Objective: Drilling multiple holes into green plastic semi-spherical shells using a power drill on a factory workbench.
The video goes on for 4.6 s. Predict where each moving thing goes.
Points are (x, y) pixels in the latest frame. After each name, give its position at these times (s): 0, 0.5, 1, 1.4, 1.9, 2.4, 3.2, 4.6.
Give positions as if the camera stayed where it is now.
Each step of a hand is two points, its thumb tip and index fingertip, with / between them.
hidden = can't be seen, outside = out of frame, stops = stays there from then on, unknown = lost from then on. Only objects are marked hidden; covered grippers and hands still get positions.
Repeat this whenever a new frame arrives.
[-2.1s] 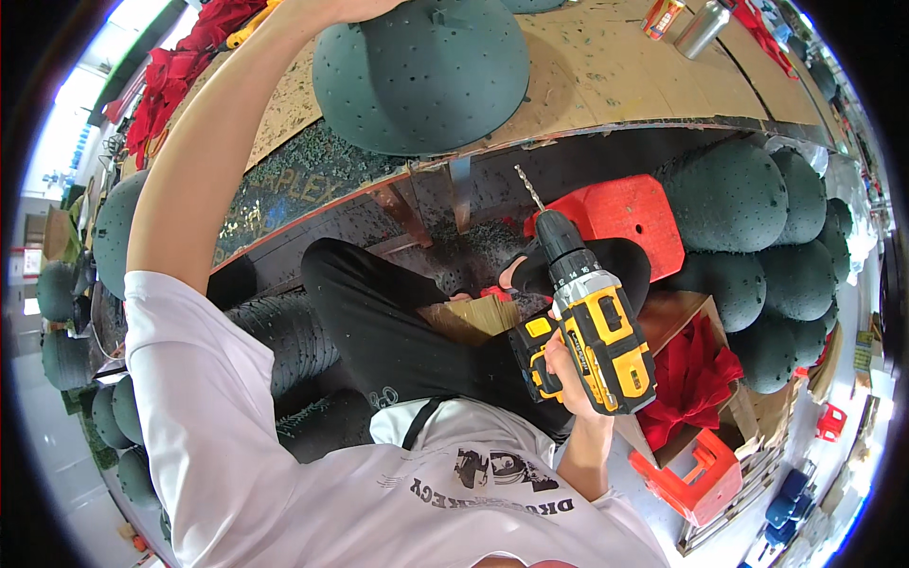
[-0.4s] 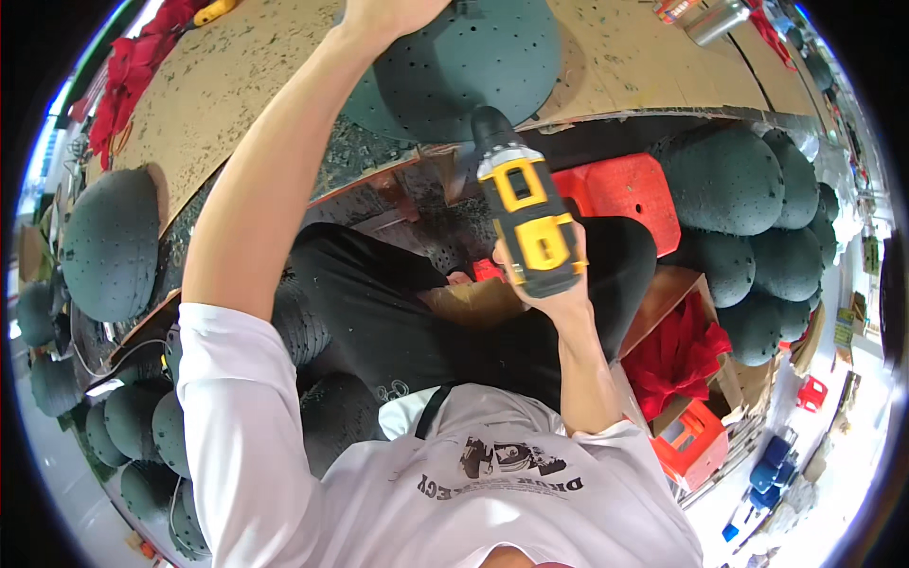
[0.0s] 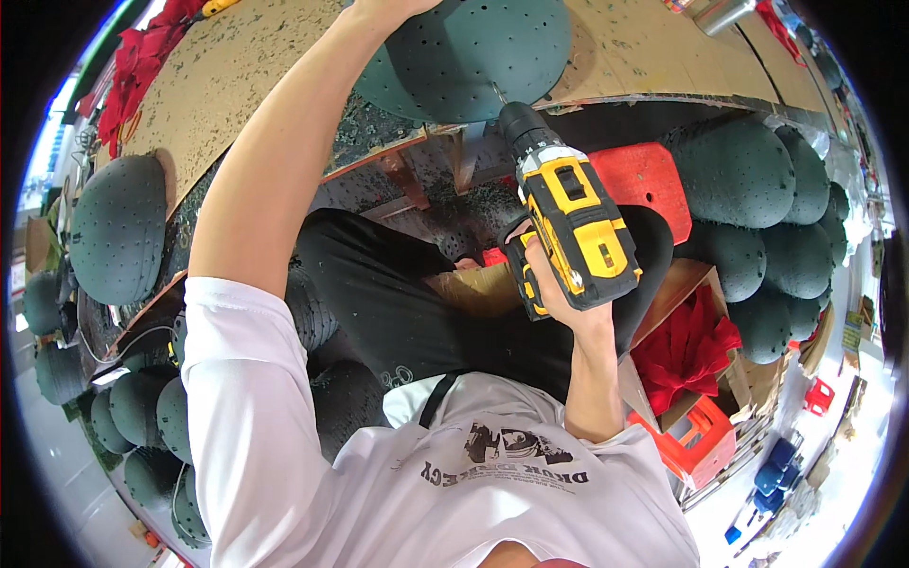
yellow and black cordless drill: (568, 222) (615, 286) (602, 306) (581, 295) (578, 264) (579, 265) (564, 224) (595, 314)
right hand: (522, 250)/(524, 228) (562, 308)/(566, 291) (560, 328)/(564, 314) (567, 308)/(556, 294) (535, 282)/(546, 246) (535, 289)/(549, 256) (513, 259)/(513, 239) (558, 321)/(564, 304)

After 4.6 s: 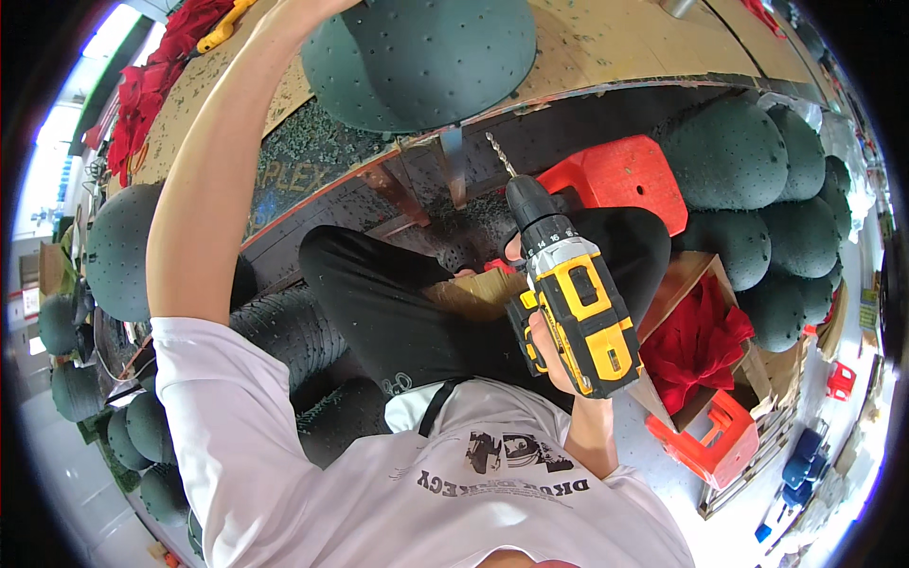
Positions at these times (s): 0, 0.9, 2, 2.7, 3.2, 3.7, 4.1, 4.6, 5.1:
yellow and black cordless drill: (574, 302) (534, 263) (512, 238) (578, 323) (580, 313) (589, 266) (597, 261) (521, 225) (506, 212)
green perforated plastic dome shell: (419, 54) (442, 77) (448, 74) (433, 49) (435, 44) (445, 63) (390, 49) (195, 528) outside
right hand: (537, 313)/(540, 294) (496, 288)/(505, 251) (467, 282)/(482, 237) (536, 340)/(545, 315) (535, 327)/(541, 301) (549, 283)/(554, 256) (567, 276)/(559, 250) (504, 235)/(490, 228) (490, 224)/(476, 222)

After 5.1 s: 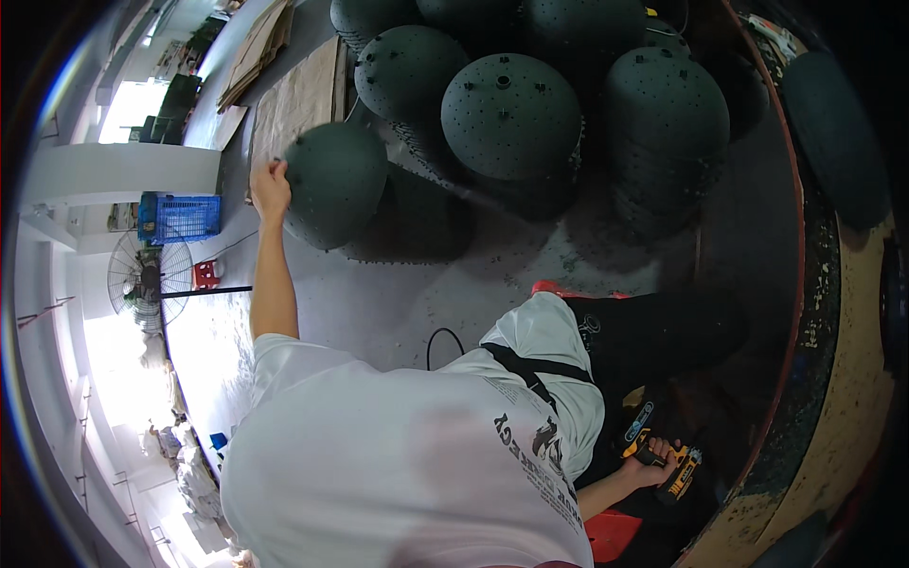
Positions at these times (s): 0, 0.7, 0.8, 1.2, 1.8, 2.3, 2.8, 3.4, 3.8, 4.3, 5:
yellow and black cordless drill: (672, 466) (670, 471) (671, 470) (670, 468) (670, 463) (660, 466) (636, 480) (590, 493) (596, 490) (599, 503) (648, 481)
green perforated plastic dome shell: (332, 185) (360, 202) (359, 202) (361, 204) (366, 205) (365, 202) hidden hidden hidden hidden hidden
green perforated plastic dome shell: (838, 139) (838, 139) (838, 139) (838, 139) (838, 139) (838, 139) (838, 139) hidden (848, 396) (779, 474) (776, 463)
left hand: (284, 159)/(278, 161) (320, 192)/(311, 191) (324, 193)/(317, 188) (324, 195)/(318, 188) (327, 199)/(317, 184) (333, 87)/(330, 87) unknown
right hand: (673, 451)/(679, 440) (671, 456)/(677, 445) (672, 456)/(677, 445) (671, 455)/(676, 443) (671, 449)/(675, 438) (660, 449)/(667, 440) (638, 463)/(646, 458) (594, 481)/(605, 477) (600, 477)/(610, 474) (605, 484)/(618, 482) (652, 455)/(661, 460)

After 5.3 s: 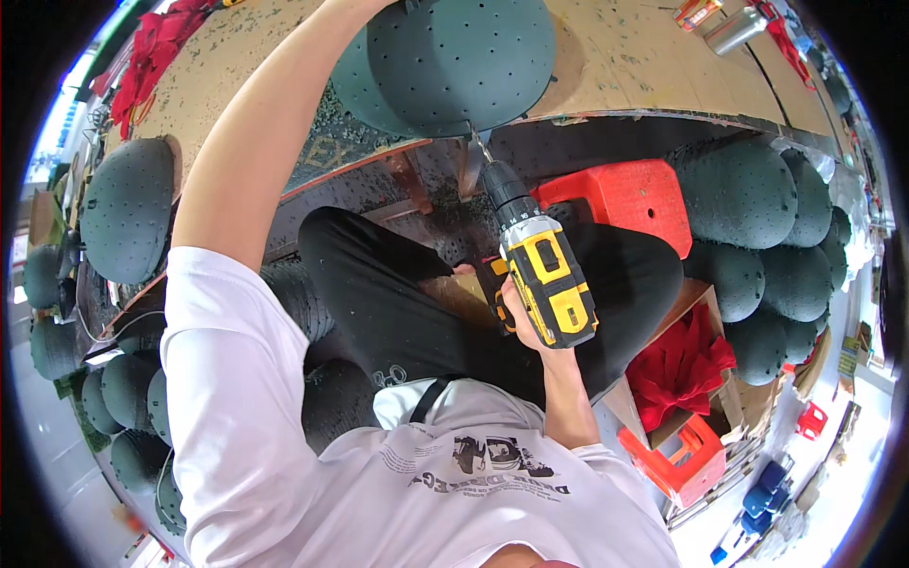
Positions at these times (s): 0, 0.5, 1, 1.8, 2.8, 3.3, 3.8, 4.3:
yellow and black cordless drill: (544, 274) (555, 277) (548, 237) (591, 310) (608, 235) (648, 202) (601, 142) (703, 303)
green perforated plastic dome shell: (445, 61) (471, 64) (477, 60) (457, 61) stops
right hand: (507, 285)/(507, 275) (509, 283)/(505, 276) (499, 246)/(501, 222) (536, 320)/(534, 308) (550, 267)/(539, 257) (591, 243)/(585, 215) (558, 202)/(566, 157) (659, 308)/(657, 273)

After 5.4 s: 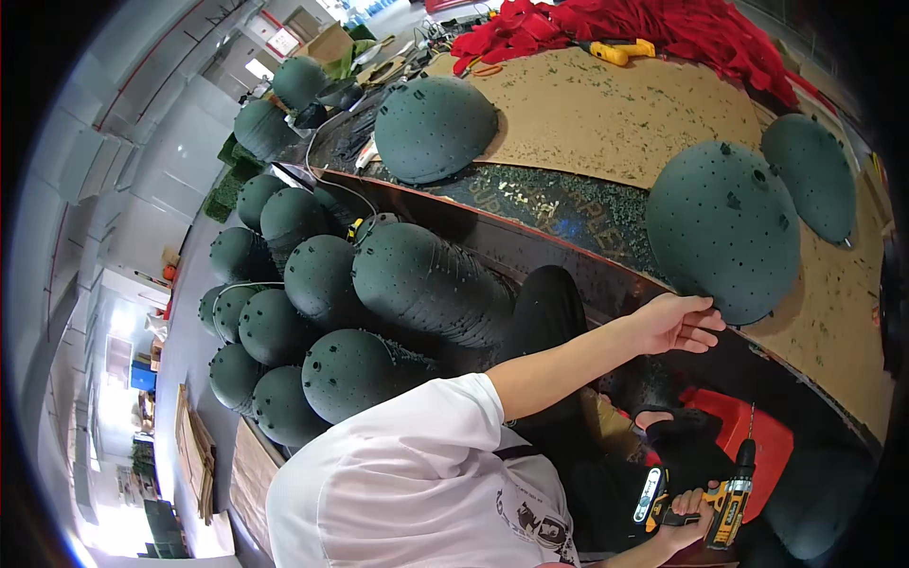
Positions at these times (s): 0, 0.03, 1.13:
left hand: (706, 297)/(713, 316) (706, 297)/(713, 315) (667, 331)/(666, 318)

